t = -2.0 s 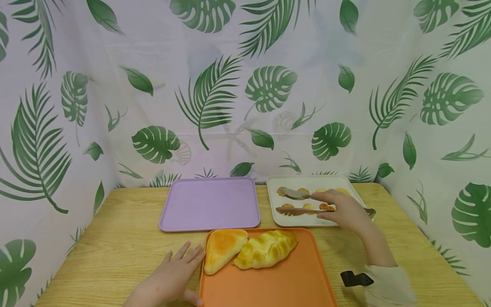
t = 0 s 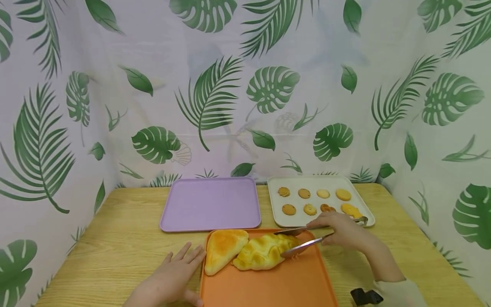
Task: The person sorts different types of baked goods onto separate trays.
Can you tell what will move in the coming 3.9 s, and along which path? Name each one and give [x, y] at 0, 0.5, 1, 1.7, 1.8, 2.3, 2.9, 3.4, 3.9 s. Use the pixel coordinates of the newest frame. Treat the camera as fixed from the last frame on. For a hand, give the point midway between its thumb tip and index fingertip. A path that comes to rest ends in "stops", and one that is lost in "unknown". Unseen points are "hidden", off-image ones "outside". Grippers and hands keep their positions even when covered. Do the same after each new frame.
metal serving tongs: [321, 233] [326, 227] [317, 212] [282, 186] [275, 186] [264, 187] [265, 188] [270, 186] [280, 204]
golden croissant: [265, 252] [266, 244] [258, 223] [233, 189] [228, 189] [222, 191] stops
right hand: [316, 228] [320, 223] [311, 208] [281, 184] [275, 184] [265, 185] [265, 184] [269, 182] [277, 200]

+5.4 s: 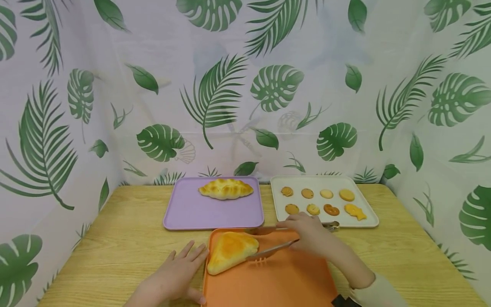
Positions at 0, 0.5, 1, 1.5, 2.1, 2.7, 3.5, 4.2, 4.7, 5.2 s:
metal serving tongs: [291, 235] [281, 237] [288, 227] [274, 207] [244, 196] [234, 198] [265, 196] [323, 214] [364, 237] [380, 254]
triangular bread: [230, 250] [229, 250] [233, 237] [223, 214] [199, 205] [192, 208] [196, 210] stops
right hand: [287, 230] [280, 231] [285, 223] [271, 206] [246, 194] [237, 196] [262, 193] [316, 209] [350, 227] [367, 242]

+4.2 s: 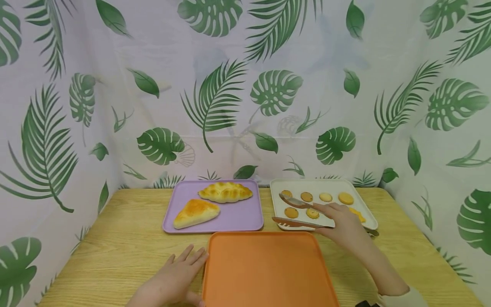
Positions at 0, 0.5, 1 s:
metal serving tongs: [322, 217] [363, 241] [379, 258]
right hand: [316, 212] [349, 231] [366, 246]

